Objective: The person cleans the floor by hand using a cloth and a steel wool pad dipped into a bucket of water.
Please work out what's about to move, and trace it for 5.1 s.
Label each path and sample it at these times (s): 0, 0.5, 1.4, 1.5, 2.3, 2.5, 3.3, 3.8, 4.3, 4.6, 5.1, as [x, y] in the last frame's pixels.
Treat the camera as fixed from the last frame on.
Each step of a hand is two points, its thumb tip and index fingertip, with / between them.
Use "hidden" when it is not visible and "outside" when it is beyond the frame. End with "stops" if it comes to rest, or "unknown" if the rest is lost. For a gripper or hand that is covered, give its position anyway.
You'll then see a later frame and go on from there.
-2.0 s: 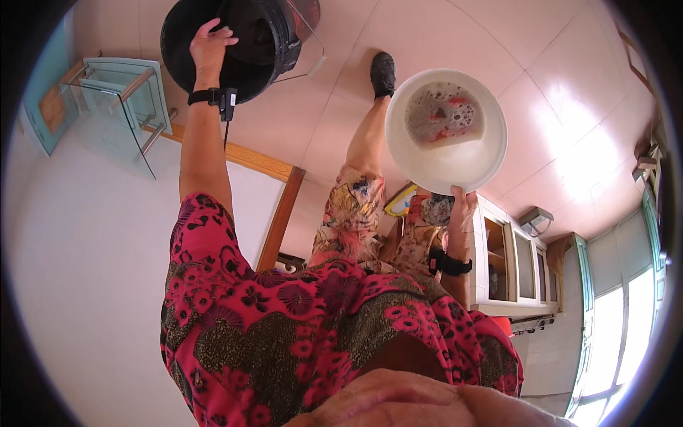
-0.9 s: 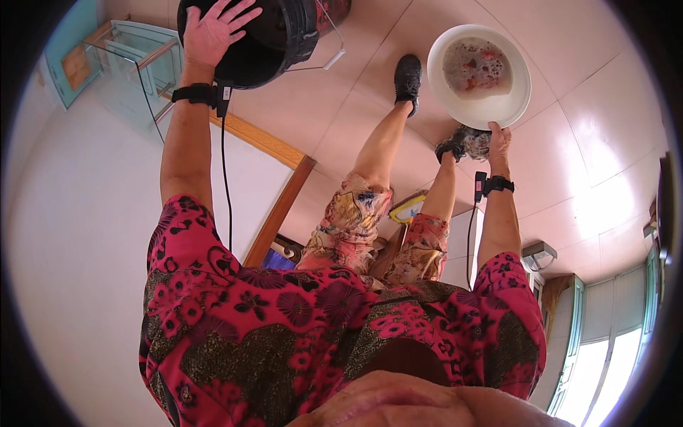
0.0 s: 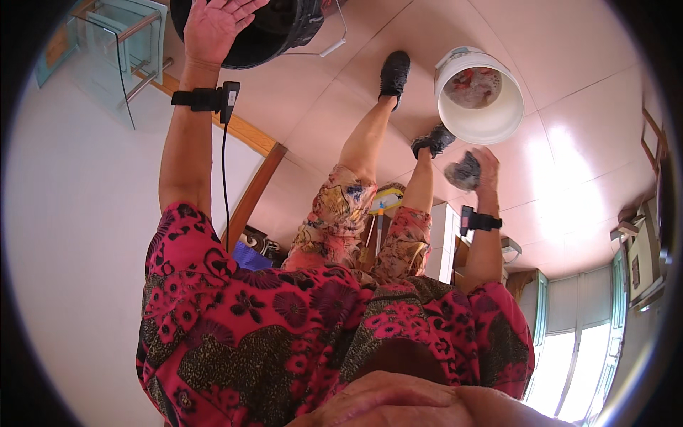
grey-beige cleaning cloth: [459, 176] [282, 89] [289, 69] [288, 67] [281, 63] [316, 90] [387, 135] [399, 132] [443, 155] [456, 187] [505, 245]
steel wool pad: [468, 168] [284, 62] [294, 42] [292, 40] [277, 43] [314, 70] [399, 120] [413, 118] [450, 137] [463, 172] [503, 211]
left hand: outside [191, 26]/[247, 13] [227, 25]/[225, 17] [245, 24]/[246, 16] [258, 4]/[261, 3] [265, 3]/outside outside outside [439, 124]/[423, 87] [474, 162]/[473, 145] [510, 192]/[500, 183]
right hand: [472, 148]/[473, 154] [279, 34]/[275, 33] [295, 18]/[295, 19] [294, 16]/[294, 17] [281, 22]/[283, 17] [318, 45]/[321, 31] [408, 90]/[406, 75] [427, 101]/[420, 92] [469, 126]/[461, 113] [477, 169]/[477, 150] [500, 235]/[535, 209]

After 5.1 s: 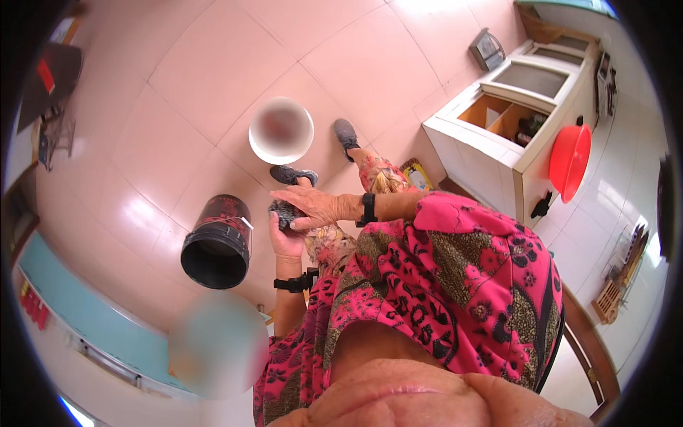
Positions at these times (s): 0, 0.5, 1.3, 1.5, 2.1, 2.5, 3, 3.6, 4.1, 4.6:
grey-beige cleaning cloth: [329, 195] [390, 142] [445, 47] [453, 29] outside outside outside outside outside outside
steel wool pad: [285, 215] [366, 151] [372, 22] [327, 10] [352, 7] outside outside outside outside outside
left hand: [271, 212]/[284, 199] [355, 126]/[362, 122] [368, 11]/[382, 20] outside/[333, 3] outside outside outside outside outside outside
right hand: [295, 223]/[277, 191] [395, 142]/[386, 130] [456, 56]/[444, 42] [462, 37]/[453, 32] outside outside outside outside outside outside

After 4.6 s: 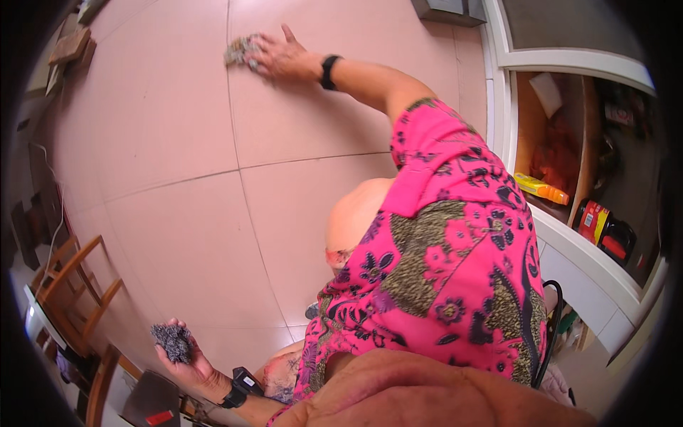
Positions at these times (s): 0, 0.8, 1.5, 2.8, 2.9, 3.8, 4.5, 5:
grey-beige cleaning cloth: [244, 52] [372, 63] [365, 96] [321, 135] [309, 141] [378, 87] [295, 132] [261, 78]
steel wool pad: [172, 342] [165, 335] [171, 329] [178, 323] [178, 326] [189, 328] [189, 323] [194, 323]
left hand: [157, 343]/[159, 322] [151, 334]/[157, 315] [155, 330]/[162, 310] [164, 323]/[172, 305] [164, 327]/[171, 308] [174, 330]/[179, 312] [172, 323]/[179, 306] [178, 322]/[184, 306]
right hand: [260, 67]/[249, 54] [380, 86]/[379, 70] [372, 125]/[371, 99] [343, 153]/[333, 141] [331, 153]/[319, 143] [378, 111]/[371, 91] [311, 159]/[291, 147] [267, 103]/[254, 89]

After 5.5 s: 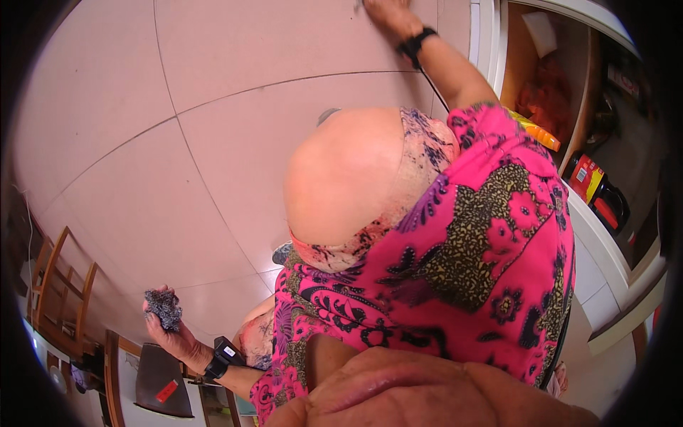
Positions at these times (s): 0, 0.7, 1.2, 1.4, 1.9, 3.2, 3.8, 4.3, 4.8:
grey-beige cleaning cloth: [363, 4] [382, 12] [338, 33] [251, 49] outside outside [457, 62] [450, 113] hidden
steel wool pad: [163, 309] [161, 315] [158, 299] [158, 297] [157, 298] [157, 296] [164, 307] [158, 301] [158, 299]
left hand: [149, 315]/[149, 292] [148, 325]/[146, 300] [142, 306]/[143, 283] [142, 303]/[143, 281] [142, 302]/[146, 282] [142, 298]/[146, 279] [150, 311]/[153, 292] [143, 304]/[146, 283] [143, 303]/[146, 284]
right hand: outside [372, 14]/outside [328, 71]/[318, 45] [264, 80]/[243, 70] outside outside [472, 8]/outside [462, 117]/[461, 117] [471, 45]/[471, 43]

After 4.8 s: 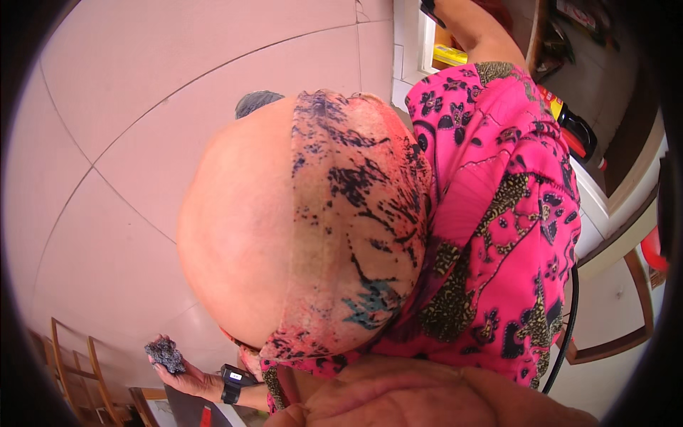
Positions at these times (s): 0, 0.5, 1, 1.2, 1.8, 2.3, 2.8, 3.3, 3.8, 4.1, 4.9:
grey-beige cleaning cloth: hidden hidden hidden [386, 25] [120, 76] outside [126, 71] [163, 97] [156, 106] [162, 88] [212, 82]
steel wool pad: [164, 354] [168, 361] [172, 371] [171, 365] [166, 361] [171, 370] [189, 387] [187, 370] [193, 378] [191, 376] [194, 381]
left hand: [154, 366]/[148, 345] [160, 374]/[152, 354] [164, 383]/[155, 362] [161, 376]/[153, 356] [156, 372]/[147, 350] [162, 382]/[153, 361] [182, 399]/[170, 380] [181, 384]/[168, 364] [184, 391]/[172, 371] [183, 389]/[171, 370] [187, 393]/[175, 374]
right hand: outside [397, 79]/[399, 78] [388, 25]/[385, 18] [386, 45]/[386, 35] [133, 79]/[121, 76] outside [131, 75]/[116, 72] [179, 107]/[158, 120] [167, 111]/[149, 125] [175, 94]/[152, 110] [231, 97]/[200, 107]

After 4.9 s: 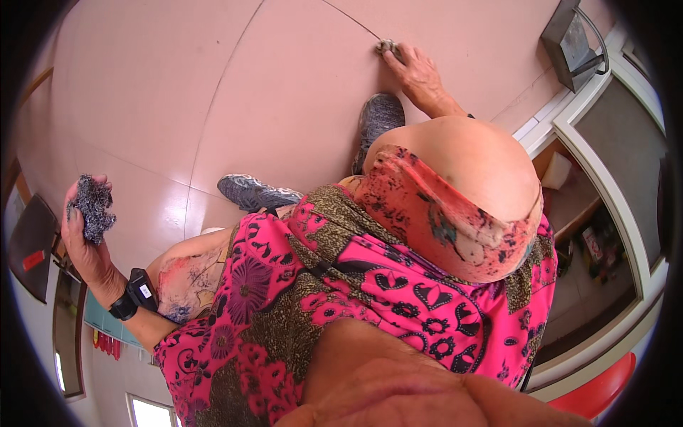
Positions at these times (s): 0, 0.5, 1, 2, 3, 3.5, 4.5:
white plastic bucket: hidden hidden hidden hidden [216, 312] [220, 289] [122, 210]
grey-beige cleaning cloth: [388, 48] outside outside [292, 23] stops
steel wool pad: [93, 207] [98, 169] [56, 306] [148, 31] [220, 343] [255, 306] [152, 262]
left hand: [74, 209]/[83, 177] [75, 167]/[91, 135] unknown
right hand: [402, 70]/[384, 50] outside outside outside [325, 72]/[311, 52] [220, 55]/[205, 47] [119, 156]/[132, 125]

